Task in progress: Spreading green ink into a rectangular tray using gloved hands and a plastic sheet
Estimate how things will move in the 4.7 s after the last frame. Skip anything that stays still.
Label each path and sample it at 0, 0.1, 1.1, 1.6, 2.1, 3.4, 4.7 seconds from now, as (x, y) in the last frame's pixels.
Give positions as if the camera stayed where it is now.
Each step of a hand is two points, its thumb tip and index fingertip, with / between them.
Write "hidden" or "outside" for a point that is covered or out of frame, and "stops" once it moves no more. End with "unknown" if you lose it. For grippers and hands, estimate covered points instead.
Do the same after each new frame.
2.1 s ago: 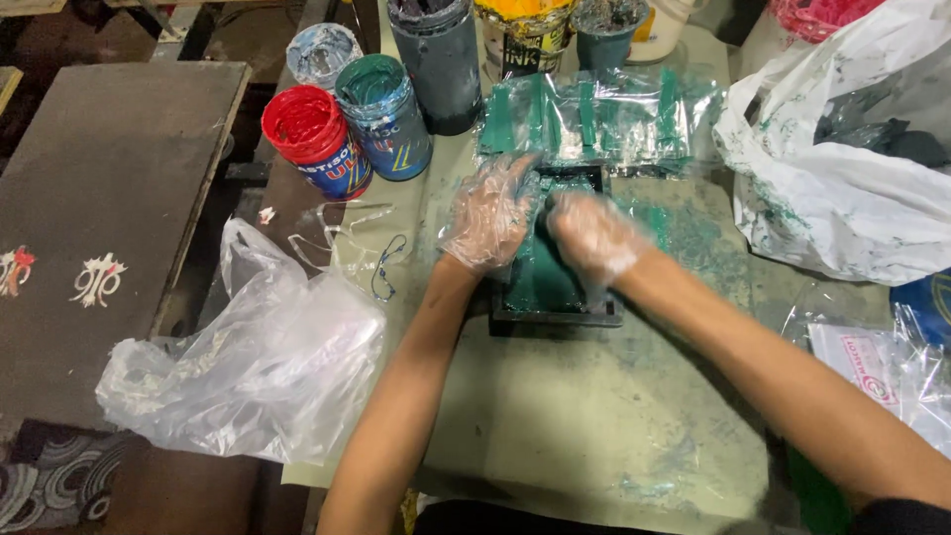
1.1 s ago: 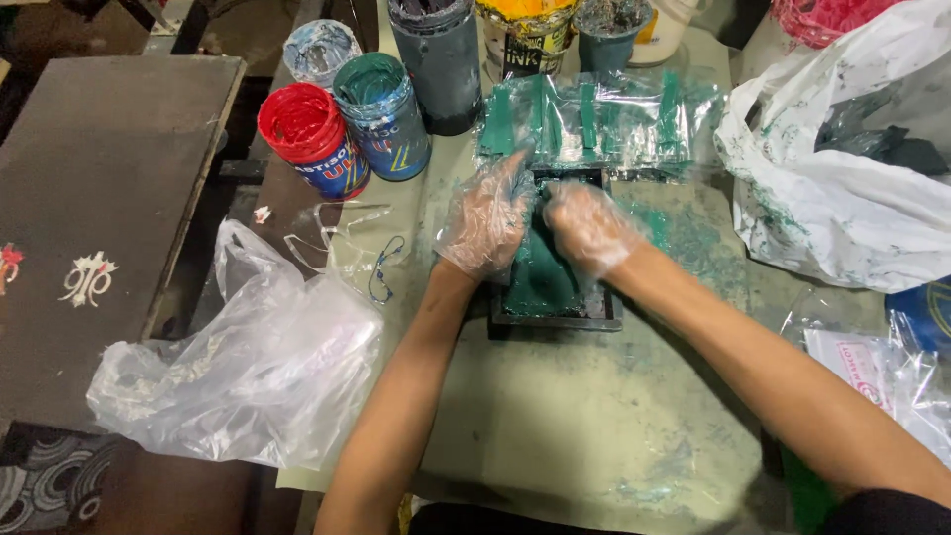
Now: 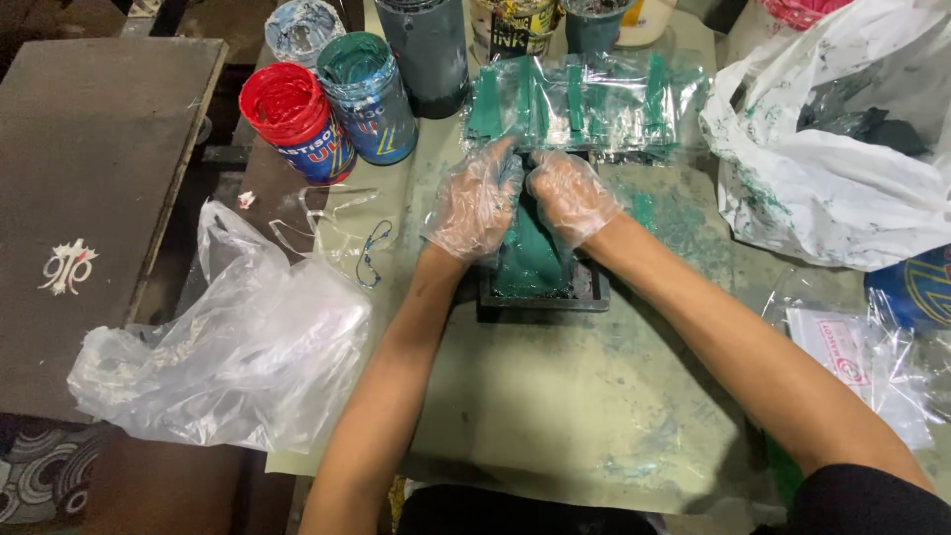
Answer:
black rectangular tray frame with green ink: (541, 235) (541, 235) (541, 235) (541, 235) (541, 235) (475, 178) (478, 183)
clear plastic sheet with green stripes: (630, 211) (630, 211) (630, 211) (630, 211) (630, 211) (592, 227) (595, 231)
left hand: (512, 173)/(515, 136) (510, 173)/(513, 131) (515, 171)/(515, 131) (465, 172)/(504, 141) (492, 168)/(466, 170) (412, 166)/(398, 177) (413, 166)/(399, 173)
right hand: (529, 172)/(529, 176) (537, 193)/(537, 196) (546, 244)/(554, 250) (574, 256)/(556, 248) (643, 170)/(640, 150) (673, 203)/(668, 166) (673, 209)/(683, 175)

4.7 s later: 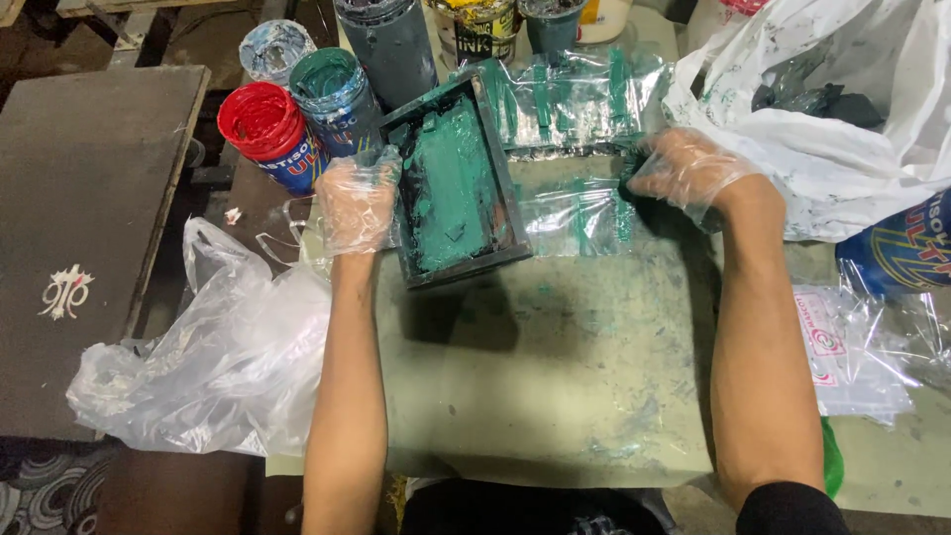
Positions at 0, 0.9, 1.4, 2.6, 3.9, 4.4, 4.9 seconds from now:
black rectangular tray frame with green ink: (453, 181) (452, 181) (455, 184) (459, 189) (547, 143) (607, 117) (626, 113)
clear plastic sheet with green stripes: (565, 218) (582, 215) (586, 210) (592, 209) hidden (554, 221) (554, 222)
left hand: (387, 168)/(375, 176) (386, 159)/(374, 190) (389, 162)/(376, 194) (390, 166)/(376, 195) (468, 104)/(463, 117) (462, 89)/(470, 119) (483, 192)/(481, 168)
right hand: (636, 192)/(645, 160) (690, 176)/(671, 179) (706, 170)/(692, 162) (719, 166)/(699, 160) (632, 115)/(648, 92) (672, 93)/(719, 100) (699, 84)/(745, 87)

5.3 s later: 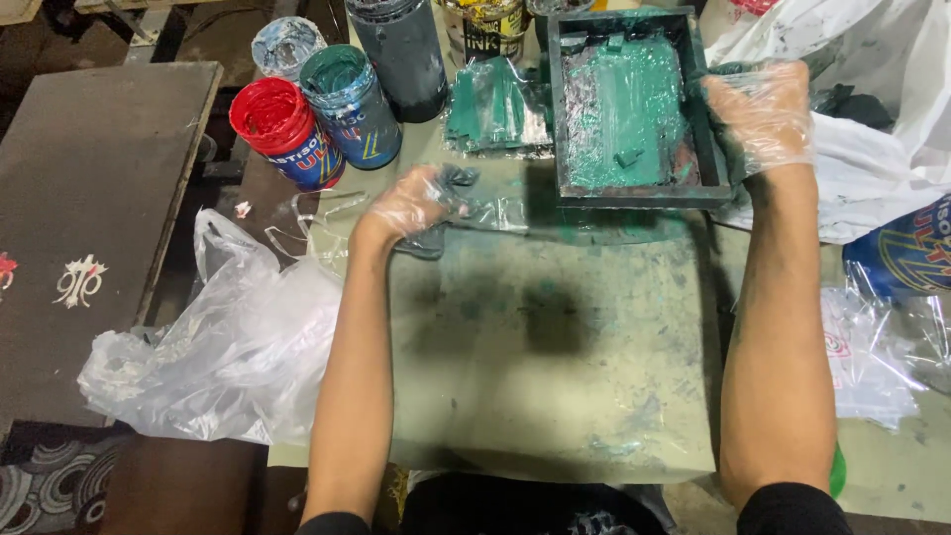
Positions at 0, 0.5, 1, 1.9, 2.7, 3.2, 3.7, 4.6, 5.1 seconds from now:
black rectangular tray frame with green ink: (635, 110) (598, 129) (546, 159) (498, 149) (521, 173) (532, 176) (616, 108) (484, 220) (488, 222)
clear plastic sheet with green stripes: (565, 215) (521, 225) (603, 204) stops
left hand: (466, 213)/(465, 191) (451, 210)/(418, 189) (430, 191)/(402, 190) (442, 152)/(423, 171) (474, 159)/(451, 151) (481, 169)/(460, 133) (534, 70)/(508, 81) (433, 210)/(413, 212) (436, 213)/(416, 215)
right hand: (705, 79)/(742, 101) (665, 91)/(713, 111) (598, 122)/(634, 145) (561, 132)/(563, 127) (596, 103)/(589, 119) (579, 108)/(569, 108) (725, 9)/outside (520, 179)/(520, 165) (521, 189)/(519, 176)

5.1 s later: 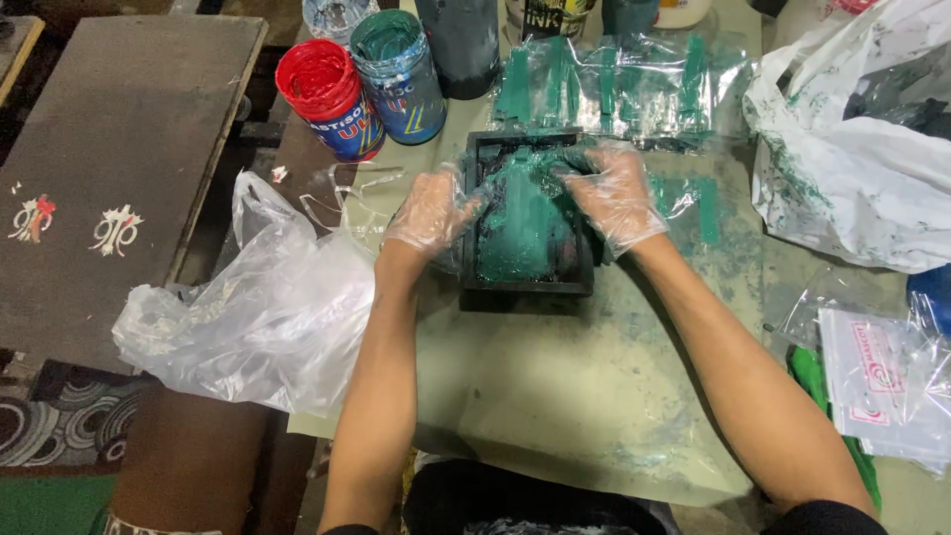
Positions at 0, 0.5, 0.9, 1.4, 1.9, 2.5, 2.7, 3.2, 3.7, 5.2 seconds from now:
left hand: (474, 197)/(453, 197) (490, 192)/(455, 209) (468, 178)/(474, 129) (502, 154)/(499, 117) (503, 152)/(502, 114) (503, 152)/(500, 117) (500, 153)/(497, 122) (497, 159)/(496, 124) stops
right hand: (566, 181)/(565, 166) (553, 202)/(558, 194) (564, 213)/(567, 206) (554, 188)/(557, 184) (542, 185)/(546, 174) (527, 189)/(536, 179) (527, 213)/(537, 203) (520, 201)/(532, 199) (515, 194)/(526, 192) (526, 194)/(526, 190)

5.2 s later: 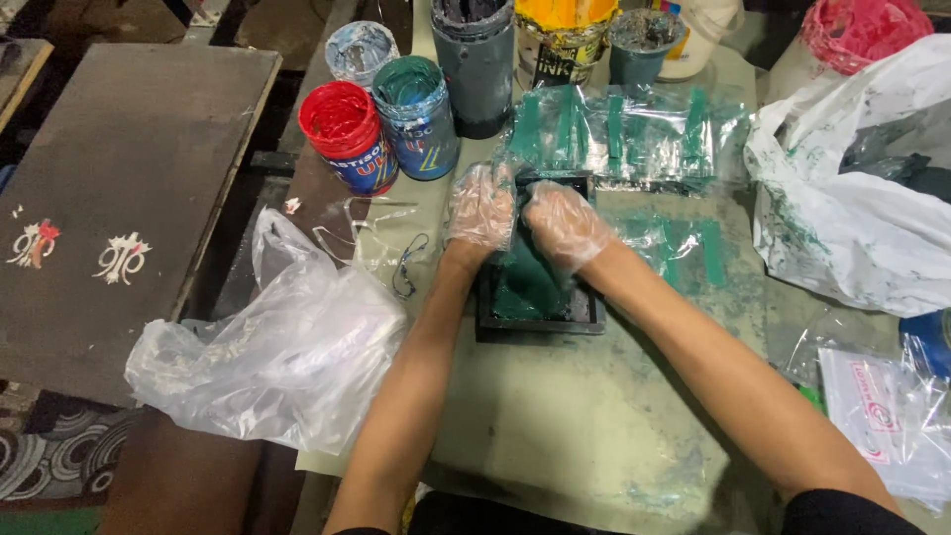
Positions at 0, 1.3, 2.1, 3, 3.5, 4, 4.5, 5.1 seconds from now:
black rectangular tray frame with green ink: (539, 254) (539, 254) (539, 254) (539, 254) (540, 246) (481, 178) (634, 305) (639, 399)
left hand: (507, 199)/(506, 164) (515, 198)/(508, 162) (512, 196)/(509, 161) (478, 165)/(462, 168) (497, 206)/(473, 211) (424, 145)/(410, 165) (632, 249)/(602, 220) (643, 301)/(642, 286)
right hand: (536, 228)/(536, 224) (558, 258)/(557, 255) (533, 266)/(533, 264) (630, 219)/(632, 217) (644, 227)/(648, 206) (652, 228)/(650, 204) (650, 236)/(649, 211) (684, 223)/(679, 202)

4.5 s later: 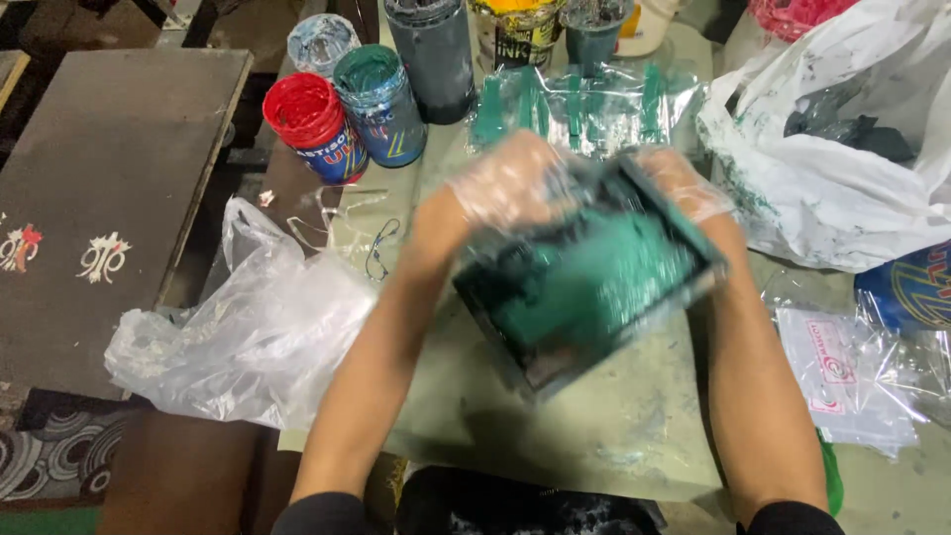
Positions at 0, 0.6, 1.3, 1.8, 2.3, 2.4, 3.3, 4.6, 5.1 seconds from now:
black rectangular tray frame with green ink: (588, 275) (599, 365) stops
clear plastic sheet with green stripes: (570, 218) (570, 218) (584, 229) (593, 147) (591, 112) (587, 116) (588, 124) hidden hidden
left hand: (586, 222)/(559, 197) (604, 274)/(605, 261) (548, 205)/(576, 166) (530, 94)/(578, 64) (516, 73)/(525, 60) (518, 77)/(521, 52) (564, 126)/(567, 88) (639, 63)/(633, 52) (608, 93)/(601, 119)
right hand: (610, 211)/(610, 188) (642, 198)/(639, 178) (649, 204)/(640, 179) (650, 140)/(644, 127) (688, 78)/(690, 58) (696, 81)/(690, 64) (624, 123)/(621, 94) (888, 9)/outside (840, 34)/outside

